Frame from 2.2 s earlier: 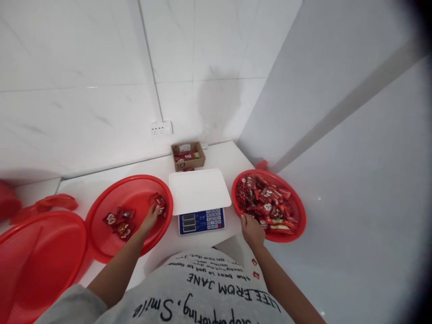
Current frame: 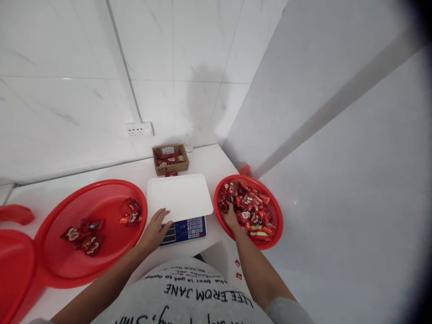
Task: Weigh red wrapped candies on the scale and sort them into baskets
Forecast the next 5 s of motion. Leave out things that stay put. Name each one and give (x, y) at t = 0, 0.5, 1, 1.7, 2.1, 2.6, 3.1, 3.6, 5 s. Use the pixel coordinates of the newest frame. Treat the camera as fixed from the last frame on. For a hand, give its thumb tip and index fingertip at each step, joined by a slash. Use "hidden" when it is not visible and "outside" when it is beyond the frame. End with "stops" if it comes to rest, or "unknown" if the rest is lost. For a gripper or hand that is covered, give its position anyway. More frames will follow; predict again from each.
red and white candy packet: hidden hidden hidden (235, 198) (187, 200) (176, 204) (165, 213) (166, 225) (184, 230)
red candy with face print: hidden hidden hidden hidden (188, 216) (177, 220) (169, 226) (168, 239) (171, 245)
small red wrapped candy: hidden hidden hidden hidden (198, 211) (191, 206) (174, 199) stops
oblong red wrapped candies: hidden hidden hidden hidden (200, 227) (195, 225) (194, 215) (186, 204) (186, 204)
left hand: (169, 220)/(170, 212) (175, 228)/(178, 221) (177, 229)/(180, 224) (185, 227)/(188, 223) (187, 204)/(192, 203) (180, 207)/(181, 207) (169, 212)/(170, 214) (171, 226)/(171, 228) (180, 234)/(179, 236)
right hand: (220, 210)/(224, 202) (220, 201)/(228, 196) unknown

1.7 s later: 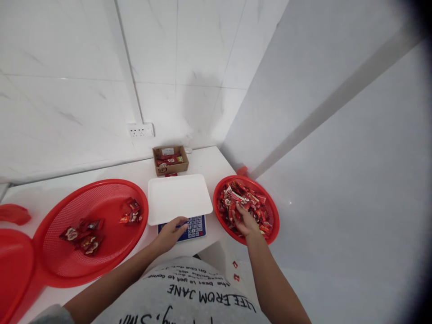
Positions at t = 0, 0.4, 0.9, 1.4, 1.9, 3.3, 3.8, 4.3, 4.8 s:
red and white candy packet: (234, 198) (184, 200) (171, 205) (160, 214) (161, 227) (179, 233) (198, 214) (195, 206) (195, 206)
red candy with face print: hidden (189, 214) (179, 218) (170, 224) (170, 238) (173, 242) (173, 231) (175, 218) (175, 209)
small red wrapped candy: hidden (201, 208) (194, 204) (175, 197) stops
oblong red wrapped candies: hidden (200, 224) (195, 223) (194, 214) (185, 204) stops
left hand: (187, 224)/(189, 221) (189, 202)/(194, 201) (182, 205)/(183, 206) (171, 210)/(171, 213) (173, 224)/(173, 226) (183, 230)/(181, 233) (174, 226)/(171, 225) (174, 218)/(171, 216) (173, 226)/(171, 217)
right hand: (234, 204)/(237, 204) (203, 212)/(203, 211) (198, 210)/(195, 212) (195, 203)/(193, 205) (197, 202)/(200, 200) (185, 221)/(187, 225) (199, 212)/(201, 211) (198, 230)/(198, 225) (226, 219)/(224, 215)

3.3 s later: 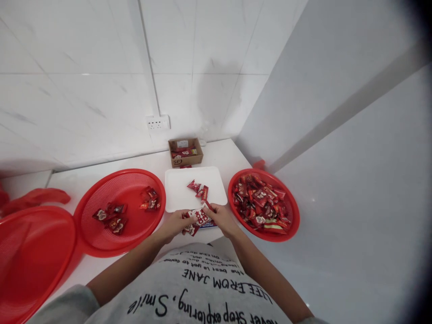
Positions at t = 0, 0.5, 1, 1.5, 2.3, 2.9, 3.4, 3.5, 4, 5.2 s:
red plastic mesh basket: (120, 212) (120, 212) (120, 212) (120, 212) (120, 212) (120, 212) (120, 212) (120, 212) (120, 212) (112, 201)
red and white candy packet: (200, 217) (217, 203) (210, 195) stops
red candy with face print: (190, 228) (189, 218) (191, 207) (191, 199) stops
left hand: (200, 218)/(197, 220) (191, 214)/(187, 212) (190, 206)/(187, 204) (189, 214)/(187, 206) (196, 226)/(195, 223) (195, 228)/(194, 225) (187, 228)/(186, 225) (187, 227)/(186, 225) (187, 224)/(185, 222) (148, 215)/(146, 213)
right hand: (201, 209)/(204, 214) (214, 202)/(216, 202) (213, 219)/(213, 215) (241, 212)/(239, 207) unknown

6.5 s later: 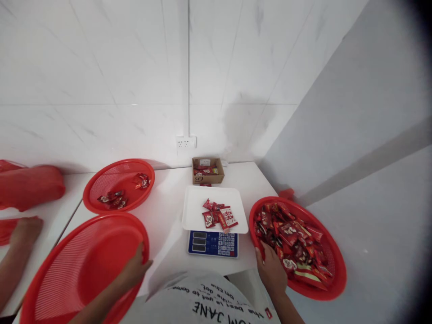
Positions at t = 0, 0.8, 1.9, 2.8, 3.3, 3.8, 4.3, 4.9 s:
red plastic mesh basket: (88, 253) (134, 257) (136, 252) (136, 252) (136, 252) (136, 252) (136, 252) (138, 246)
red candy with face print: (209, 219) (209, 219) (205, 217) (190, 209) (170, 222) (170, 228) (168, 217) (165, 205)
small red wrapped candy: (209, 205) (209, 205) (205, 206) (192, 205) (173, 218) (173, 224) (164, 226) (170, 196)

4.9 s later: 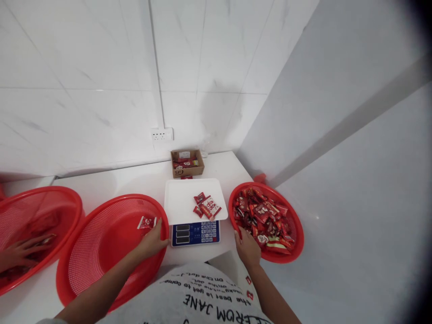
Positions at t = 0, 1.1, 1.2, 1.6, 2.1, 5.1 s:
red plastic mesh basket: (113, 252) (119, 207) (119, 204) (121, 197) (122, 202) (122, 202)
left hand: (168, 238)/(163, 219) (153, 214)/(159, 195) (150, 214)/(158, 195) (146, 215)/(155, 198) (209, 215)/(207, 197) unknown

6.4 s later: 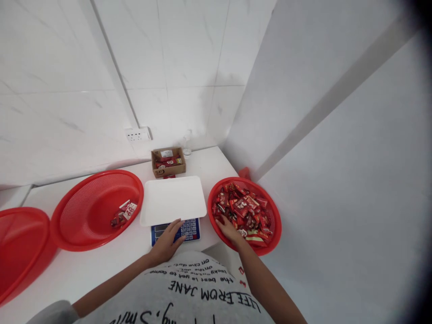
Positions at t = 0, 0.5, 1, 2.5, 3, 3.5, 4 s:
left hand: (183, 236)/(184, 223) (186, 230)/(185, 219) (193, 233)/(192, 222) (178, 234)/(181, 226) (179, 235)/(183, 227) (180, 239)/(183, 231) (180, 241)/(183, 233)
right hand: (216, 219)/(217, 213) (213, 209)/(215, 203) (213, 210)/(212, 205) (214, 209)/(213, 206) (214, 210)/(215, 206) (214, 214)/(214, 212) (216, 215)/(215, 217)

